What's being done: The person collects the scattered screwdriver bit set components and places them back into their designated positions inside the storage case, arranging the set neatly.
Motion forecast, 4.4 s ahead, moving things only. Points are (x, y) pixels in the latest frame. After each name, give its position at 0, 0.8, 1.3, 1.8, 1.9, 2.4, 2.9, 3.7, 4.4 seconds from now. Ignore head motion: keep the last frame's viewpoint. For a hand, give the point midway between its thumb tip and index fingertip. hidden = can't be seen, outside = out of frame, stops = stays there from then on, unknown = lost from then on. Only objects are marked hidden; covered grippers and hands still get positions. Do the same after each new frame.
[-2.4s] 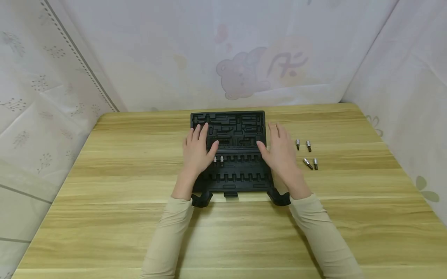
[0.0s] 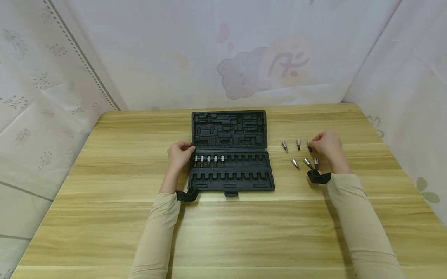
silver socket bit with dark tip: (309, 146) (309, 148) (306, 147) (297, 150) (294, 150) (283, 152) (270, 154) (246, 158) (232, 159)
right hand: (320, 145) (319, 148) (315, 145) (305, 149) (303, 150) (292, 151) (278, 153) (255, 158) (240, 160)

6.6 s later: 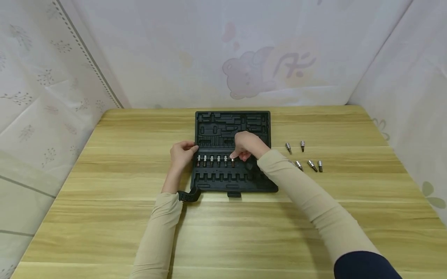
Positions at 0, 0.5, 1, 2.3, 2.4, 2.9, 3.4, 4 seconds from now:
right hand: (243, 158) (242, 158) (243, 153) (277, 137) (279, 137) (290, 136) (300, 137) (308, 139)

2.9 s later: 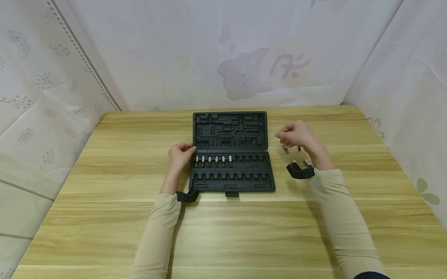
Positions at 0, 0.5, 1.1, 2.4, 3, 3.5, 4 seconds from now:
right hand: (286, 135) (296, 136) (304, 139) (307, 145) (305, 144) (304, 145) (303, 147)

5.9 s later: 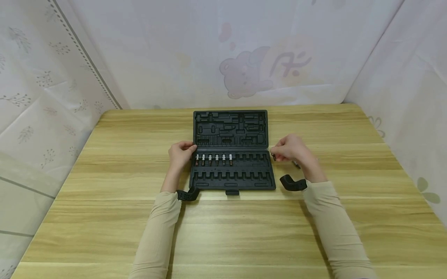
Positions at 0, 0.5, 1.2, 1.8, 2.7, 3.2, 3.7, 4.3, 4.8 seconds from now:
silver socket bit with dark tip: (273, 155) (264, 157) (249, 157) (239, 158) stops
right hand: (281, 152) (271, 155) (257, 156) (247, 157) (247, 158) (246, 156) (247, 159) stops

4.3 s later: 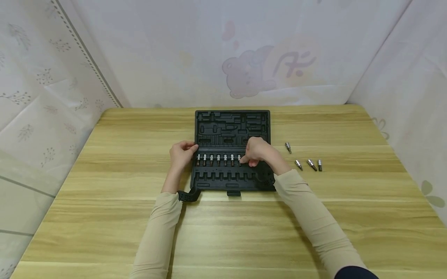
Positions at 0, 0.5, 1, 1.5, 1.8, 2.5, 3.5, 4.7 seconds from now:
right hand: (252, 162) (251, 161) (259, 152) (270, 148) (276, 147) (291, 142) (298, 146) (295, 147)

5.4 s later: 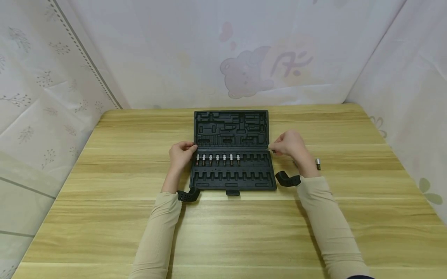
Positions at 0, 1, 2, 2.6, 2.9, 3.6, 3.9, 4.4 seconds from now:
silver socket bit with slim tip: (272, 151) (256, 156) (246, 160) stops
right hand: (280, 148) (264, 154) (253, 159) (256, 158) (255, 158) (255, 158) (256, 157) (266, 150)

